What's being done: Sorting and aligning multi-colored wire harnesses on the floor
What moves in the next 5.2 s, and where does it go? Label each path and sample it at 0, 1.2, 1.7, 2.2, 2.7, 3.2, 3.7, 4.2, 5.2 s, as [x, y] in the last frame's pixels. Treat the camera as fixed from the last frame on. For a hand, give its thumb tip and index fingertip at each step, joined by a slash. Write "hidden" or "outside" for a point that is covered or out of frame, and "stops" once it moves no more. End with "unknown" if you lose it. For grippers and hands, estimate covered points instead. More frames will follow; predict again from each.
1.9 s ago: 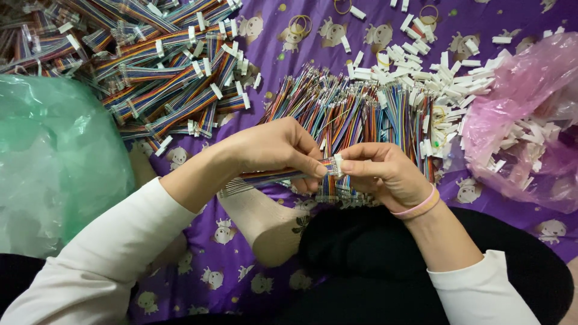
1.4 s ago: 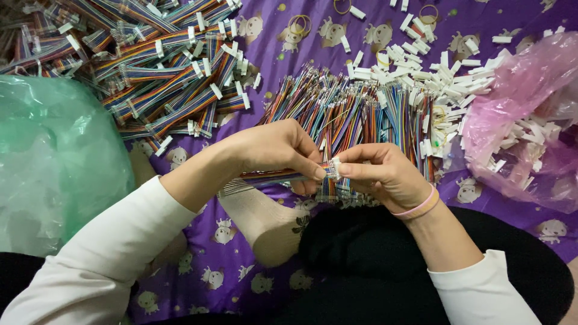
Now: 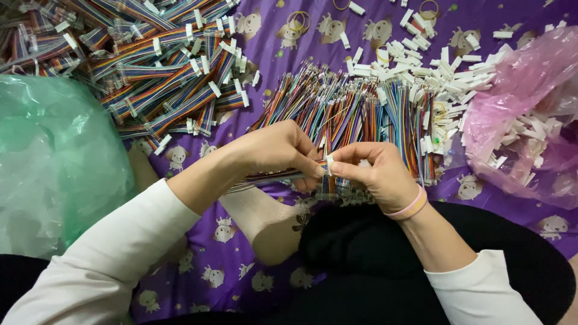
rainbow ribbon wire harness: [275, 177] [275, 166] [286, 152] [282, 154] [288, 139] [291, 132] [288, 138] [289, 142] [288, 152]
white plastic connector housing: [330, 164] [331, 160] [337, 149] [332, 151] [344, 142] [346, 143] [343, 142] [342, 145] [337, 147]
left hand: [319, 175]/[319, 181] [320, 166]/[321, 174] [326, 153]/[318, 164] [325, 157]/[317, 166] [334, 146]/[332, 147] [321, 146]/[327, 143] [330, 143]/[334, 138] [327, 149]/[336, 143] [326, 148]/[320, 153]
right hand: [328, 167]/[329, 158] [329, 160]/[331, 154] [335, 150]/[337, 144] [330, 151]/[333, 147] [349, 143]/[342, 143] [349, 141]/[343, 141] [349, 143]/[343, 141] [347, 144]/[340, 142] [337, 144]/[337, 141]

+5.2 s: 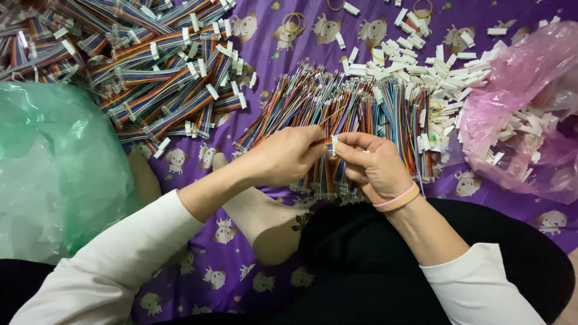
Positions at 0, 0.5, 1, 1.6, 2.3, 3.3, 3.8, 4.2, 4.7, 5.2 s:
rainbow ribbon wire harness: hidden hidden hidden [350, 104] [332, 89] [312, 108] [316, 190] [320, 190] [319, 190] [315, 180]
left hand: [323, 147]/[317, 153] [217, 70]/[236, 67] [332, 190]/[334, 185] [335, 117]/[323, 121] [346, 151]/[353, 141] [311, 84]/[323, 93] [345, 155]/[334, 167] [344, 162]/[337, 171] [341, 162]/[334, 170] [347, 149]/[348, 154]
right hand: [333, 143]/[334, 140] [338, 147]/[334, 158] [337, 147]/[349, 173] [360, 144]/[321, 152] [347, 149]/[340, 150] [334, 166]/[337, 172] [342, 137]/[335, 137] [345, 138]/[338, 136] [345, 136]/[339, 138] [345, 124]/[338, 129]

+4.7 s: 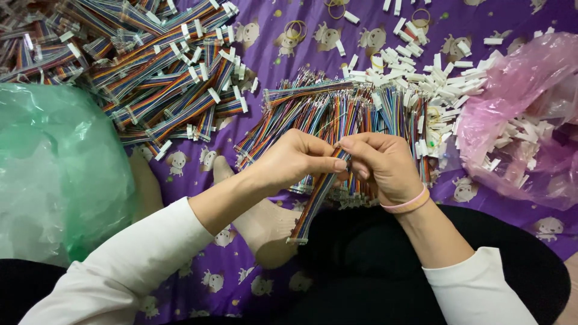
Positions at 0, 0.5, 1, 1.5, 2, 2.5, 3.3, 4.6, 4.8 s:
rainbow ribbon wire harness: [319, 193] [315, 183] [300, 171] [296, 178] [279, 178] stops
white plastic connector housing: hidden hidden [353, 146] [344, 153] [337, 163] [337, 163] [334, 166] stops
left hand: [341, 165]/[333, 174] [347, 153]/[348, 158] [339, 144]/[341, 150] [335, 163]/[337, 170] [325, 174]/[325, 179] [324, 176]/[323, 180] [323, 177]/[319, 181] stops
right hand: [345, 140]/[339, 143] [345, 128]/[338, 133] [349, 153]/[342, 119] [334, 159]/[327, 150] [345, 165]/[337, 159] [343, 163]/[335, 157] [337, 168]/[332, 161] [334, 167]/[329, 159] [334, 164]/[330, 155]

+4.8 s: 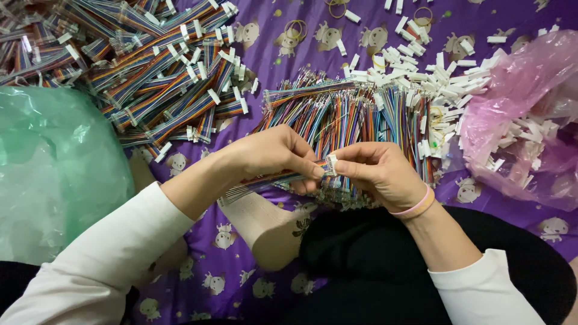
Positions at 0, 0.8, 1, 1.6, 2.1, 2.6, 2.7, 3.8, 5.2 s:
rainbow ribbon wire harness: [275, 180] [278, 179] [280, 181] [277, 180] [277, 165] [283, 159] [275, 159] hidden hidden
rainbow ribbon wire harness: hidden hidden hidden hidden hidden hidden hidden [338, 93] [314, 195]
left hand: [322, 178]/[319, 180] [322, 172]/[320, 181] [325, 169]/[321, 177] [321, 168]/[323, 179] [323, 165]/[322, 175] [323, 161]/[316, 167] [315, 150]/[312, 161] [348, 146]/[356, 158] [346, 165]/[343, 171]
right hand: [335, 166]/[331, 157] [335, 166]/[333, 159] [333, 161]/[334, 154] [334, 163]/[334, 155] [330, 165]/[330, 158] [329, 157]/[331, 150] [329, 157]/[329, 150] [341, 160]/[335, 157] [341, 139]/[337, 138]

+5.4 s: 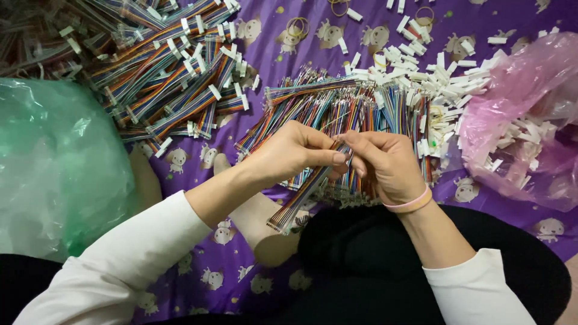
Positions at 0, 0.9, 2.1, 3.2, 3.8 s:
rainbow ribbon wire harness: [311, 186] [310, 192] [312, 189] [296, 171] [292, 181]
left hand: [347, 161]/[347, 165] [345, 158]/[346, 164] [342, 157]/[342, 163] [338, 153]/[341, 154] [336, 175]/[338, 181]
right hand: [346, 133]/[337, 139] [347, 132]/[343, 149] [347, 133]/[341, 150] [345, 155]/[345, 114] [341, 169]/[327, 139]

